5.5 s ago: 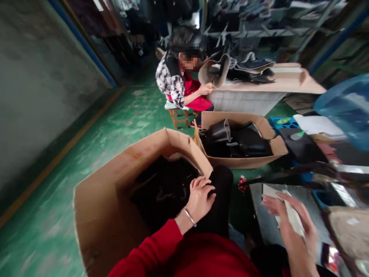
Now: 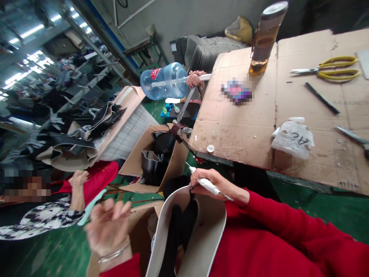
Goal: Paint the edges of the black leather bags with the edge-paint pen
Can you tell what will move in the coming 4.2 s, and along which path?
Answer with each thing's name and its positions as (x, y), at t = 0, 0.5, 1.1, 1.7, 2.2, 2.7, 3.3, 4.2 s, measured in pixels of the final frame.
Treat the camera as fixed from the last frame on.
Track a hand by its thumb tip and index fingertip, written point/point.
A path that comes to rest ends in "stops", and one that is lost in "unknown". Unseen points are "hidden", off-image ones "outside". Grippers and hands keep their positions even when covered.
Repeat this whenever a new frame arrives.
white edge-paint pen: (208, 185) (208, 179) (217, 167) (240, 143) (230, 144) (227, 149) (234, 143) (232, 144)
black leather bag with beige lining: (186, 232) (195, 224) (206, 212) (213, 197) (212, 191) (211, 192) (215, 193) (217, 197)
left hand: (118, 205)/(130, 190) (197, 186)/(191, 177) (204, 175)/(202, 177) (212, 161)/(210, 163) (214, 159)/(212, 160) (212, 159)/(211, 158) (220, 163)/(218, 162) (221, 166)/(220, 167)
right hand: (192, 192)/(195, 188) (194, 180)/(197, 178) (199, 172)/(203, 162) (224, 141)/(221, 140) (217, 146)/(219, 149) (215, 150)/(217, 151) (222, 146)/(223, 151) (221, 148)/(223, 154)

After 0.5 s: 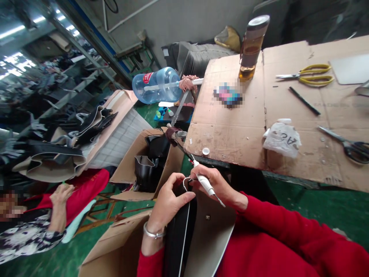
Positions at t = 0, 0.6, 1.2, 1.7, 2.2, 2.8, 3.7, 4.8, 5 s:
white edge-paint pen: (205, 182) (213, 170) (234, 145) (225, 147) (222, 151) (228, 145) (227, 146) (224, 148) (228, 144)
black leather bag with beige lining: (193, 231) (204, 217) (210, 200) (209, 194) (208, 196) (212, 197) (214, 200) (209, 198) (209, 198)
left hand: (194, 191)/(187, 181) (200, 179)/(199, 181) (208, 163)/(206, 166) (210, 162)/(208, 163) (208, 161)/(206, 161) (215, 166)/(214, 165) (217, 168)/(216, 169) (208, 163)/(201, 160) (209, 164)/(202, 162)
right hand: (191, 185)/(194, 182) (196, 176)/(199, 165) (219, 144)/(216, 143) (212, 148)/(214, 151) (210, 152)/(212, 153) (217, 148)/(219, 153) (216, 150)/(218, 156) (212, 149)/(213, 151) (216, 146)/(217, 150)

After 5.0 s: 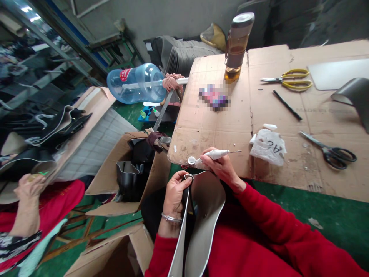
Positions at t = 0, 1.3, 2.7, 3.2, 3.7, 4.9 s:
white edge-paint pen: (214, 155) (212, 176) (221, 168) (219, 171) (184, 219) (174, 245)
black leather bag with beige lining: (195, 220) (194, 230) (193, 240) (161, 258) outside outside
left hand: (194, 178)/(187, 174) (188, 179)/(181, 176) (175, 193)/(174, 190) unknown
right hand: (201, 158)/(203, 161) (199, 189)/(194, 182) (201, 174)/(202, 170) (201, 169)/(201, 161) (170, 222)/(164, 216) (168, 246)/(160, 241)

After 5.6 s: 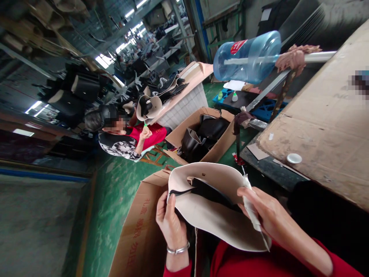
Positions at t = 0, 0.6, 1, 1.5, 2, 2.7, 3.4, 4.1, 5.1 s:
white edge-paint pen: (251, 206) (254, 216) (262, 220) (280, 164) (254, 171) (265, 175) (271, 176) outside (342, 167)
black leather bag with beige lining: (216, 206) (220, 193) (220, 187) (235, 217) (240, 226) (240, 220) (253, 225) (270, 215) (275, 215)
left hand: (173, 195)/(167, 193) (180, 168)/(181, 164) (182, 151)/(191, 149) unknown
right hand: (243, 204)/(236, 197) (254, 217)/(243, 218) (261, 216)/(251, 219) (267, 167)/(270, 158) (243, 179)/(247, 166) (250, 179)/(257, 169) (255, 176)/(261, 170) (339, 160)/(332, 159) (315, 161)/(313, 162)

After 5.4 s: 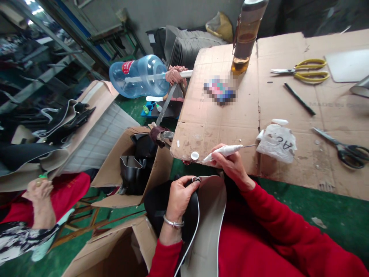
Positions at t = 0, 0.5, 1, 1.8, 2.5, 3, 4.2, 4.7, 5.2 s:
white edge-paint pen: (226, 152) (221, 160) (219, 159) (218, 156) (216, 157) (221, 159) (223, 158) (231, 150) (231, 150)
black leather bag with beige lining: (198, 225) (202, 226) (203, 228) (201, 222) (198, 221) (200, 220) (206, 231) (202, 233) (201, 235)
left hand: (201, 182)/(200, 180) (206, 183)/(204, 181) (206, 183)/(206, 184) (201, 180)/(201, 180) (196, 177)/(195, 177) (199, 179)/(196, 176) (202, 183)/(202, 181) (199, 185)/(199, 182) (197, 187)/(197, 184)
right hand: (211, 155)/(211, 157) (209, 167)/(211, 169) (207, 169)/(210, 172) (204, 160)/(205, 158) (201, 161)/(203, 159) (208, 166)/(209, 168) (211, 166)/(212, 169) (217, 153)/(216, 155) (218, 152)/(216, 153)

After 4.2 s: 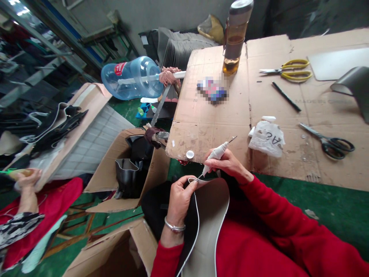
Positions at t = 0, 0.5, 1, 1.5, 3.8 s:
white edge-paint pen: (216, 155) (224, 147) (224, 147) (224, 149) (136, 221)
black leather bag with beige lining: (202, 226) (198, 229) (197, 231) (153, 268) (78, 252)
left hand: (197, 181)/(197, 179) (194, 183)/(194, 180) (192, 185)/(193, 182) (90, 222)/(93, 216) (153, 260)/(147, 249)
right hand: (205, 163)/(206, 166) (211, 151)/(210, 152) (211, 150)/(210, 151) (211, 151)/(211, 151) (122, 240)/(125, 224)

